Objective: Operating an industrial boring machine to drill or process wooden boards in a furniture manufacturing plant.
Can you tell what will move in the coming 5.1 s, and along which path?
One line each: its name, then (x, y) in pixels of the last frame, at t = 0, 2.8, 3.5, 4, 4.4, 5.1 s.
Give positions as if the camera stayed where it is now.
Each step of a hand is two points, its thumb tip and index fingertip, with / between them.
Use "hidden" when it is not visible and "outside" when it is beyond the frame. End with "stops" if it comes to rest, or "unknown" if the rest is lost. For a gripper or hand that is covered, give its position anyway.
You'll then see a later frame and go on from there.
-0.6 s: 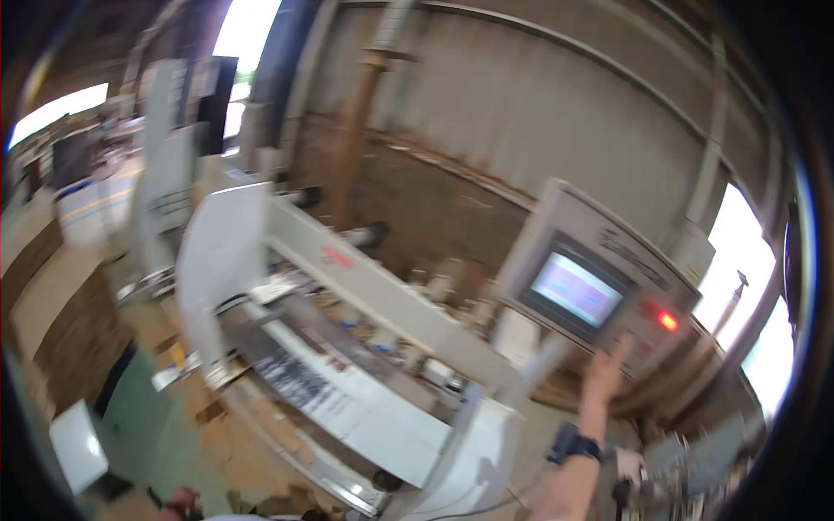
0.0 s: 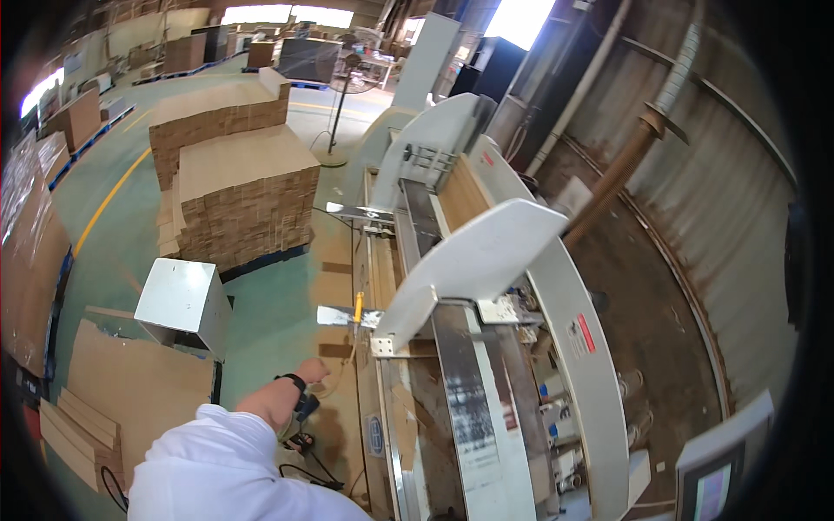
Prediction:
yellow hand tool: (358, 309) hidden outside hidden hidden hidden
left hand: (327, 372)/(321, 377) (347, 484)/(352, 485) (279, 419)/(277, 416) (260, 437)/(257, 437) (255, 426)/(251, 426) (244, 321)/(245, 326)

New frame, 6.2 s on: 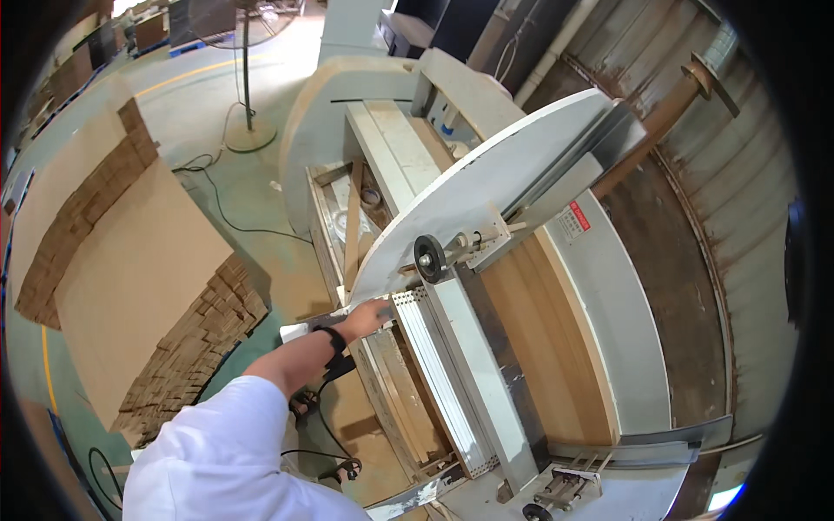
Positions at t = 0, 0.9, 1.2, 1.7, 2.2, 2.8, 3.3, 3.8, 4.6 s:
bundle of white-edged wooden strips: (440, 384) (450, 392) (444, 391) (441, 385) (433, 387) (339, 395) (321, 363) (349, 347) (347, 335)
left hand: (386, 319)/(387, 307) (404, 305)/(401, 286) (413, 302)/(411, 287) (408, 308)/(404, 301) (425, 411)/(457, 399) (352, 450)/(373, 448) (332, 428)/(338, 402) (338, 360)/(357, 372) (350, 389)/(360, 378)
right hand: outside outside outside outside outside (388, 457)/(404, 439) (343, 413)/(361, 389) (345, 400)/(369, 379) (340, 401)/(364, 382)

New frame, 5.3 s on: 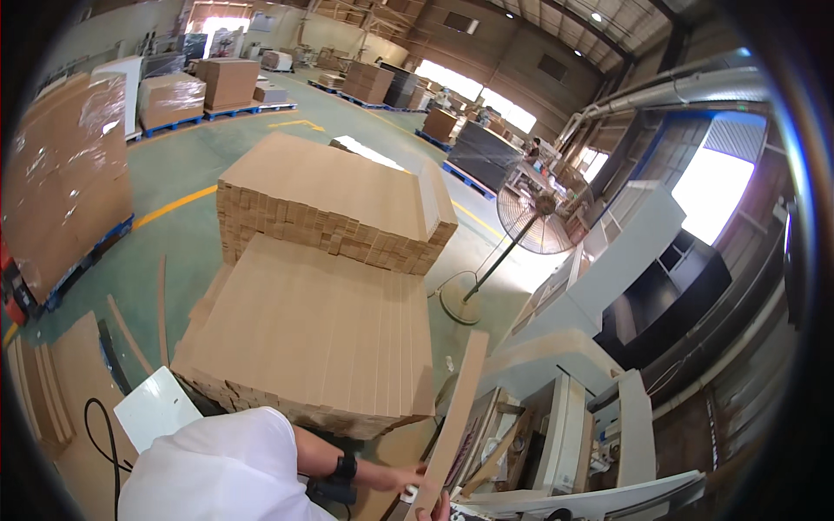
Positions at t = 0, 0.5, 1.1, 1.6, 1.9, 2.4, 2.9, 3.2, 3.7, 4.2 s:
bundle of white-edged wooden strips: (446, 443) (426, 276) (421, 225) (427, 202) (417, 194) (413, 192) (413, 191) (424, 198) (424, 197) hidden
left hand: (433, 485)/(439, 479) (439, 294)/(430, 302) (431, 242)/(425, 254) (434, 225)/(429, 228) (422, 212)/(421, 214) (429, 213)/(422, 216) (426, 226)/(423, 229) (431, 227)/(426, 227) (428, 247)/(424, 244) outside
right hand: (422, 512)/(442, 495) (439, 402)/(435, 401) (438, 281)/(433, 289) (442, 252)/(434, 253) (429, 245)/(424, 245) (424, 237)/(420, 242) (431, 246)/(421, 250) (444, 293)/(433, 295) (455, 461)/(442, 455) outside

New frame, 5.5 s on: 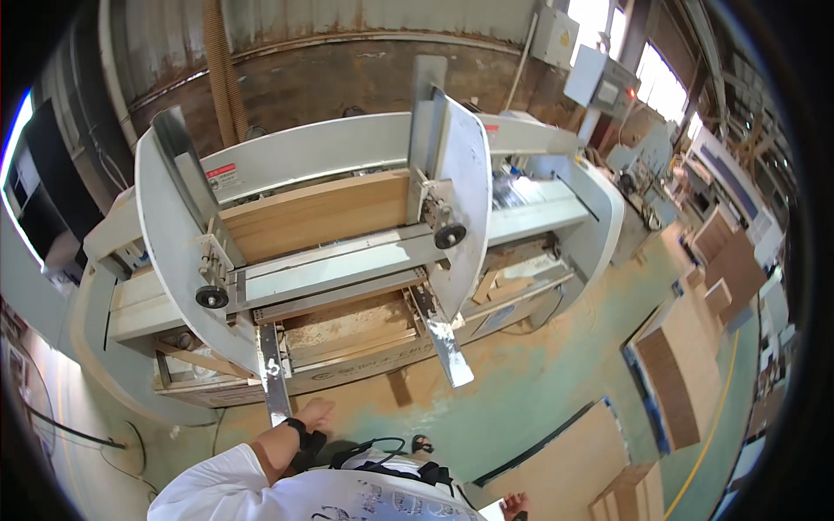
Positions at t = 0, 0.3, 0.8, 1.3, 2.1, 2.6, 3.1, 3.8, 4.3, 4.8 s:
white-edged wooden strip: (339, 298) (339, 298) (340, 305) (347, 311) (352, 330) (355, 344) (358, 357) (315, 399) (309, 389) (348, 390)
left hand: (332, 404)/(331, 409) (340, 375)/(336, 381) (349, 303)/(337, 303) (349, 294)/(342, 285) (364, 326)/(359, 319) (354, 312)/(345, 297) (369, 350)/(373, 342) (329, 403)/(323, 389) (205, 391)/(206, 390) (220, 356)/(203, 369)
right hand: (524, 494)/(517, 493) (510, 499)/(505, 500) (544, 476)/(539, 480) (521, 484)/(518, 488) (522, 464)/(518, 468) (521, 461)/(516, 466) (501, 393)/(497, 393) (384, 395)/(383, 383) (367, 401)/(363, 393) (421, 412)/(422, 401)

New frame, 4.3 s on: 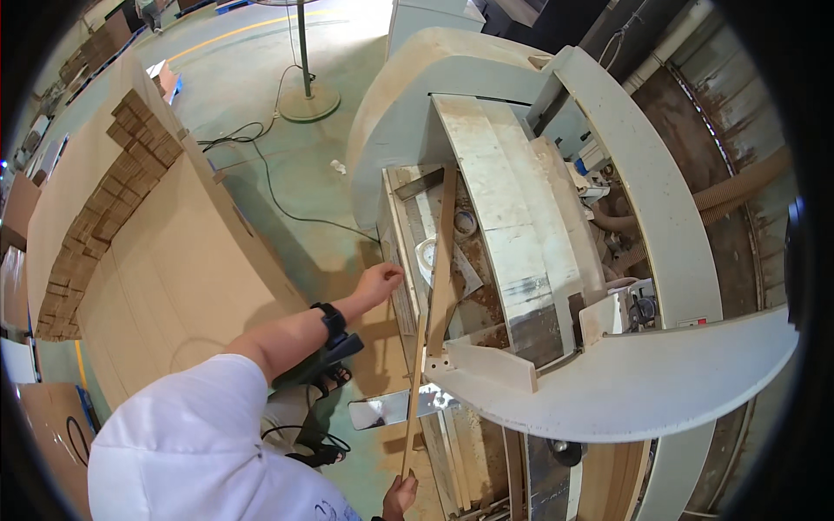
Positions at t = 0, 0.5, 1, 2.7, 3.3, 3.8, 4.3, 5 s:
white-edged wooden strip: (414, 397) (413, 442) (450, 416) (152, 254) (144, 276) (155, 295) (158, 310) (157, 319)
white-edged wooden strip: (443, 254) (444, 250) (405, 292) (200, 323) (165, 326) (181, 316) stops
left hand: (405, 281)/(405, 279) (454, 284)/(433, 252) (414, 338)/(412, 329) (133, 332)/(132, 334) (119, 345)/(118, 346) (123, 334)/(124, 334) (130, 330)/(127, 326) (134, 329)/(131, 327)
right hand: (399, 480)/(409, 475) outside outside/(411, 520) (237, 343)/(246, 327) (208, 307)/(207, 287) (207, 293)/(203, 274) (201, 300)/(196, 283) (211, 313)/(205, 299)

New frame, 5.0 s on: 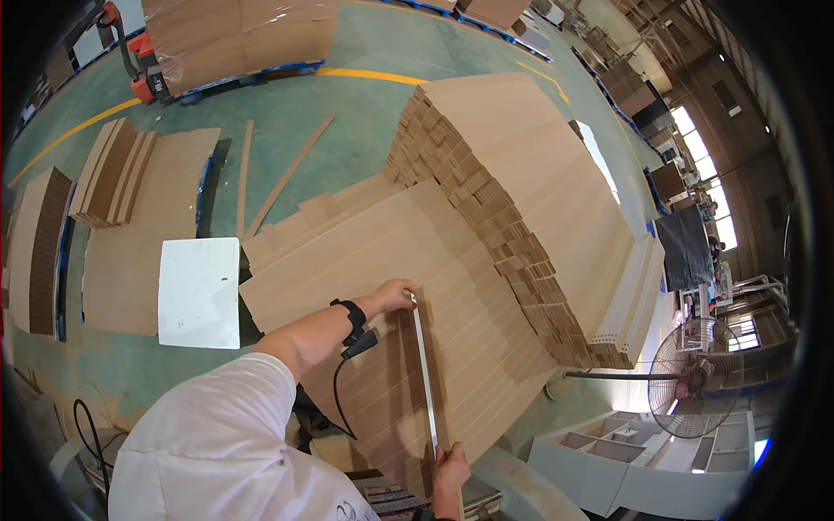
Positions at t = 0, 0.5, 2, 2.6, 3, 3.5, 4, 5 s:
white-edged wooden strip: (434, 378) (432, 367) (427, 411) (436, 411) (424, 403) (462, 392) (530, 403) (559, 463)
white-edged wooden strip: (425, 384) (422, 371) (421, 418) (430, 413) (417, 405) (455, 398) (513, 432) outside
left hand: (415, 307)/(415, 295) (422, 281)/(415, 299) (409, 278)/(411, 287) (413, 281)/(414, 289) (413, 291)/(414, 302) (403, 286)/(405, 299) (361, 317)/(365, 334) unknown
right hand: (438, 450)/(452, 452) (438, 445)/(452, 440) (428, 452)/(436, 455) (462, 503)/(471, 512) (440, 506)/(438, 500) (543, 518)/(547, 511) (576, 469)/(588, 449) (498, 492)/(563, 463)

